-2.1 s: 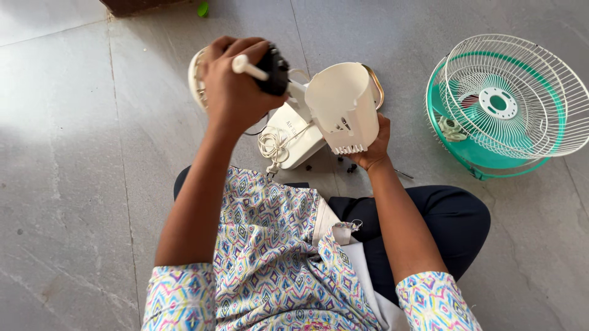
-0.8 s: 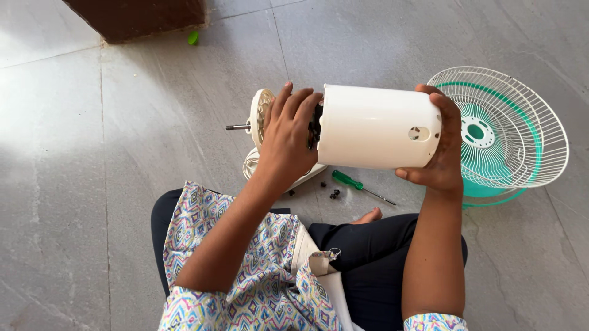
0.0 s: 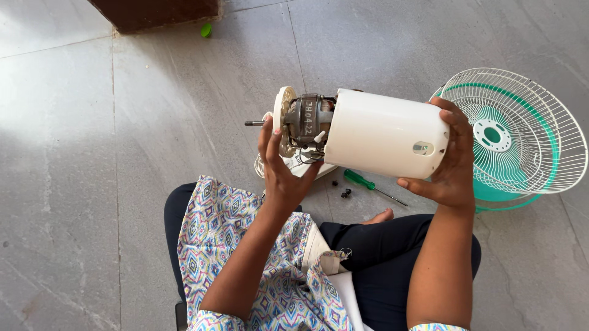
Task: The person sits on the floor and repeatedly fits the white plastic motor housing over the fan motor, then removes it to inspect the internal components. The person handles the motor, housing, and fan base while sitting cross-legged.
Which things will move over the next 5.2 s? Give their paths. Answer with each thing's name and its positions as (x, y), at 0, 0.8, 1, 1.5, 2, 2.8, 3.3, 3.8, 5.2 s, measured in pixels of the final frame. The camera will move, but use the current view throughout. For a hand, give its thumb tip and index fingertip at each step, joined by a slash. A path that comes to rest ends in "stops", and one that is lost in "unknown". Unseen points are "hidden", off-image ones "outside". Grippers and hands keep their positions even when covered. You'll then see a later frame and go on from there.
white plastic motor housing: (387, 134) (360, 140) (356, 141) (346, 134) (341, 136) (333, 141) (333, 136) (332, 136) (337, 137)
fan motor with white base: (307, 121) (296, 124) (294, 124) (286, 125) (284, 124) (283, 122) (282, 119) (282, 118) (283, 126)
left hand: (323, 158)/(277, 129) (310, 152)/(274, 114) (309, 151)/(274, 114) (302, 153)/(273, 116) (290, 156)/(271, 116) (278, 154)/(272, 116) (288, 167)/(269, 118) (303, 176)/(271, 117) (355, 186)/(360, 153)
right hand: (399, 186)/(440, 117) (377, 196)/(412, 125) (369, 198)/(406, 129) (366, 176)/(402, 109) (360, 186)/(394, 111) (342, 192)/(383, 122) (337, 185)/(385, 123) (336, 186)/(380, 124) (347, 187)/(384, 120)

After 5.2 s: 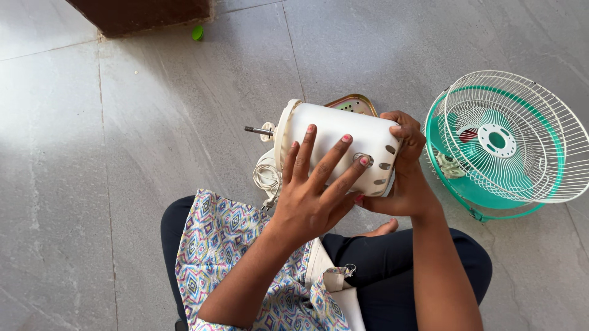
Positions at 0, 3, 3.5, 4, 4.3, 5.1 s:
right hand: (354, 198)/(392, 129) (355, 207)/(399, 142) (356, 206)/(400, 141) (356, 205)/(403, 140) (355, 204)/(403, 139) (343, 197)/(392, 131)

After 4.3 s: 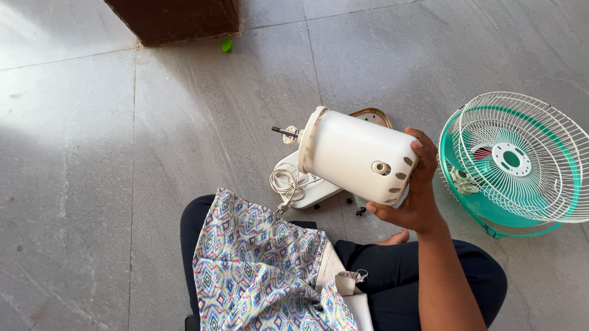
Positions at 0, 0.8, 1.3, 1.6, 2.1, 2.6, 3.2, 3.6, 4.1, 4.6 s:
white plastic motor housing: (363, 157) (353, 149) (350, 148) (352, 147) (352, 146) (354, 144) (358, 147) (353, 145) stops
fan motor with white base: (311, 140) (301, 134) (298, 133) (300, 130) (300, 131) (300, 129) (299, 127) (300, 127) (298, 129) (299, 133)
left hand: (180, 306)/(173, 298) (358, 195)/(367, 164) (366, 190)/(372, 159) (359, 191)/(369, 160) (358, 194)/(369, 162) (364, 194)/(361, 153) (362, 192)/(364, 145) (347, 175)/(354, 135) (347, 184)/(361, 135) (366, 185)/(376, 152)
right hand: (367, 204)/(417, 141) (356, 197)/(406, 134) (357, 196)/(403, 134) (357, 194)/(406, 132) (356, 193)/(403, 130) (359, 191)/(407, 127) (367, 200)/(413, 129) (362, 201)/(404, 133) (366, 195)/(401, 122) (367, 192)/(403, 120)

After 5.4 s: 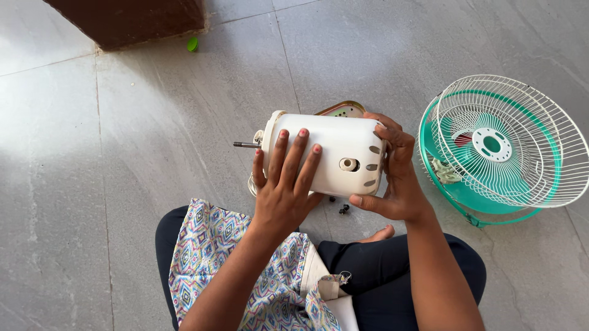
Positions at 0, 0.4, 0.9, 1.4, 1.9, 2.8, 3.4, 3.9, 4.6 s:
white plastic motor housing: (328, 154) (326, 156) (326, 156) (324, 155) (325, 157) (328, 154) (338, 157) (340, 161) (351, 168)
fan motor with white base: (270, 146) (267, 148) (266, 147) (264, 149) (265, 150) (268, 152) (278, 154) (279, 160) (284, 156)
left hand: (331, 185)/(318, 147) (331, 181)/(330, 139) (320, 179)/(336, 138) (338, 192)/(341, 160) (345, 193)/(345, 165) (339, 193)/(334, 161) (332, 192)/(268, 146) (332, 205)/(267, 149) (315, 199)/(265, 163)
right hand: (349, 200)/(379, 130) (369, 163)/(379, 127) (368, 158)/(376, 125) (359, 159)/(375, 127) (363, 155)/(380, 130) (362, 156)/(379, 125) (344, 197)/(394, 130) (353, 203)/(392, 128) (361, 213)/(402, 135)

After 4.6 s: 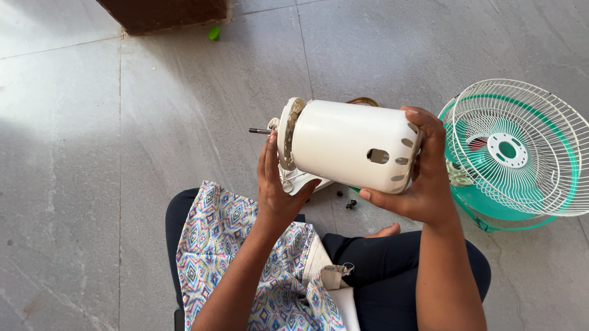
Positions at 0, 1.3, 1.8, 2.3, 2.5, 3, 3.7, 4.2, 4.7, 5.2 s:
white plastic motor housing: (355, 146) (387, 147) (399, 150) (428, 143) (407, 141) (407, 144) (427, 146) (407, 177) (422, 183) (422, 183)
fan motor with white base: (291, 135) (309, 133) (311, 135) (312, 135) (311, 135) (309, 136) (314, 138) (315, 135) (320, 135) (319, 131)
left hand: (318, 182)/(272, 139) (314, 178)/(308, 168) (307, 171)/(301, 168) (306, 172)/(301, 168) (305, 172)/(300, 167) (302, 172)/(297, 168) (310, 169)/(290, 159) (309, 166)/(270, 132) (310, 165)/(274, 126) (314, 162)/(273, 121)
right hand: (361, 194)/(408, 115) (405, 185)/(445, 120) (405, 199)/(462, 127) (451, 175)/(456, 134) (427, 177)/(432, 129) (410, 192)/(452, 129) (427, 189)/(464, 123) (406, 201)/(420, 144) (345, 178)/(369, 115) (344, 160)/(345, 119)

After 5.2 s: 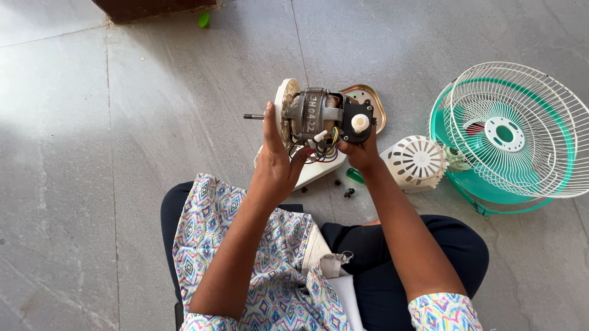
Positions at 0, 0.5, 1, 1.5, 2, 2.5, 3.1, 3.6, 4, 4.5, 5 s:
white plastic motor housing: (413, 163) (413, 163) (413, 163) (413, 163) (413, 163) (413, 163) (413, 163) (413, 163) (413, 163) (409, 170) (438, 141)
fan motor with white base: (314, 115) (311, 108) (309, 102) (310, 101) (310, 102) (312, 108) (312, 106) (305, 109) stops
left hand: (309, 147)/(266, 105) (309, 140)/(264, 93) (308, 134)/(264, 84) (308, 133)/(264, 83) (318, 149)/(261, 83) (327, 162)/(264, 88) (318, 166)/(264, 83) (316, 168)/(258, 89) (308, 154)/(258, 87) stops
right hand: (339, 145)/(340, 104) (337, 136)/(339, 103) (336, 129)/(333, 111) (338, 126)/(333, 102) (341, 124)/(350, 74) (346, 116)/(336, 83) (347, 117)/(336, 84) (342, 128)/(351, 76) (391, 144)/(421, 112) (392, 179)/(413, 132) (464, 144)/(489, 103)

